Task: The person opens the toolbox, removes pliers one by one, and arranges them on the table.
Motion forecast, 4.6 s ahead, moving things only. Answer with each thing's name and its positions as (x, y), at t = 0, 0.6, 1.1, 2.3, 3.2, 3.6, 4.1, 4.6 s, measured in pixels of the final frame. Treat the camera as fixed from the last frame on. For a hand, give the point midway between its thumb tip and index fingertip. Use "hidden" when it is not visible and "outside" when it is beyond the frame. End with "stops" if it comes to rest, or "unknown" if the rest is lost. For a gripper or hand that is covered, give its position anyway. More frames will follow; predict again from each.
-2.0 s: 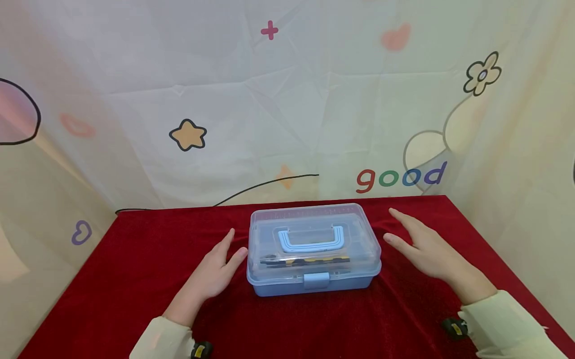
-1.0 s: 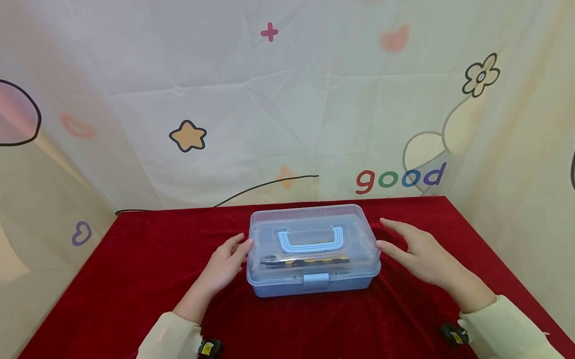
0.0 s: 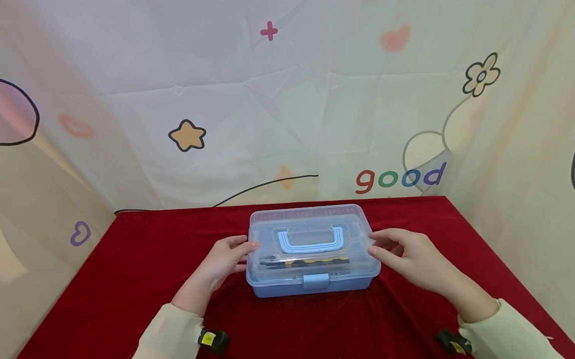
right hand: (366, 240) (353, 259) (341, 272) (329, 278) (324, 275) (323, 275) (325, 270) (325, 275)

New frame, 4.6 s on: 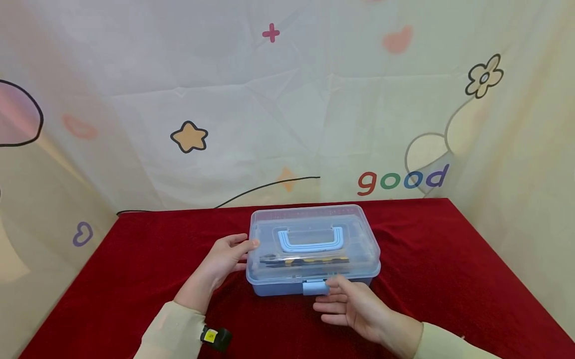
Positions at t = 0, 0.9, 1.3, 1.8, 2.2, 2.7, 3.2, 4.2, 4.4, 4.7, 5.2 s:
right hand: (326, 277) (327, 289) (327, 288) (325, 295) (326, 296) (328, 291) (331, 288) (336, 278) (340, 271) (344, 263) (355, 251)

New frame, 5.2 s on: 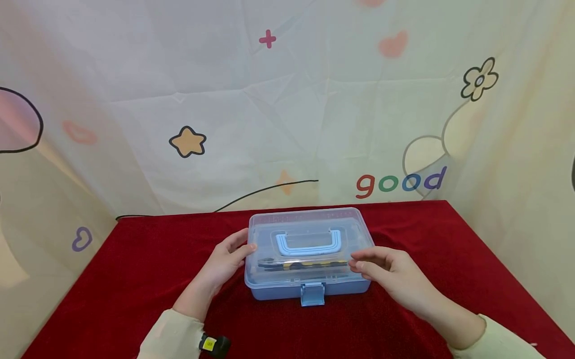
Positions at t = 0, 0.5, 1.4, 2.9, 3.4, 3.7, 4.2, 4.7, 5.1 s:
left hand: (259, 232) (258, 230) (264, 244) (268, 247) (272, 252) (272, 248) (270, 237) (266, 233) (264, 229)
right hand: (352, 254) (360, 242) (364, 235) (354, 243) (354, 245) (354, 242) (359, 237) (359, 232) (359, 227)

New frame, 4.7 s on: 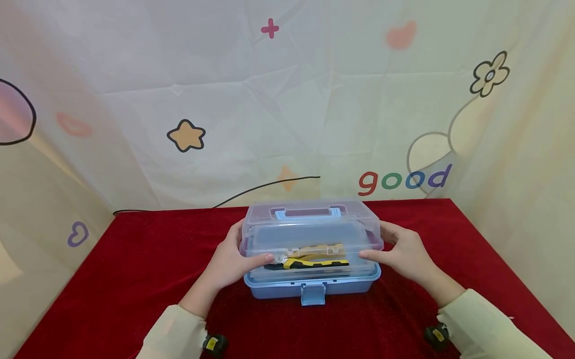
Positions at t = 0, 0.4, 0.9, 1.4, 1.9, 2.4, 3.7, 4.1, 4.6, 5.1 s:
left hand: (267, 231) (265, 226) (260, 224) (260, 219) (260, 214) (261, 207) (260, 199) (257, 197) stops
right hand: (361, 231) (362, 226) (363, 219) (363, 213) (362, 208) (360, 202) (359, 192) (359, 187) (361, 182) (362, 179)

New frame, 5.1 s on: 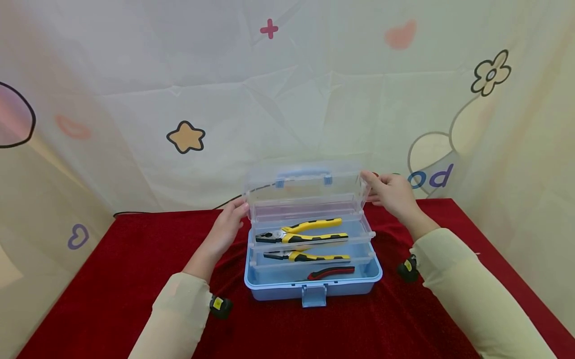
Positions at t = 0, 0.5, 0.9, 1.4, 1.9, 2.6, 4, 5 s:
right hand: (363, 180) (366, 179) (366, 182) (366, 184) (359, 184) (359, 185) (353, 190) (350, 199)

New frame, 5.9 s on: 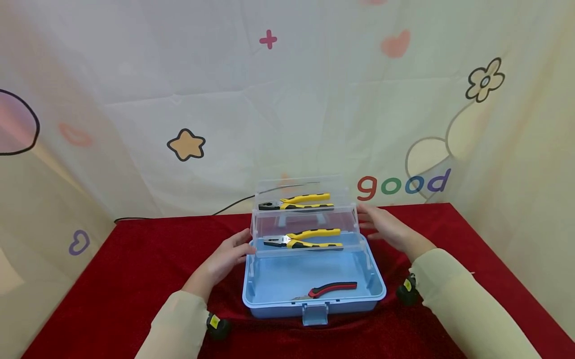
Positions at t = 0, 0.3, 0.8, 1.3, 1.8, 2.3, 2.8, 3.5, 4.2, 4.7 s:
left hand: (260, 235) (263, 242) (260, 249) (258, 255) stops
right hand: (353, 205) (357, 201) (358, 195) (351, 194) (335, 191) (326, 192) (325, 194) (321, 198) (321, 190) (323, 186)

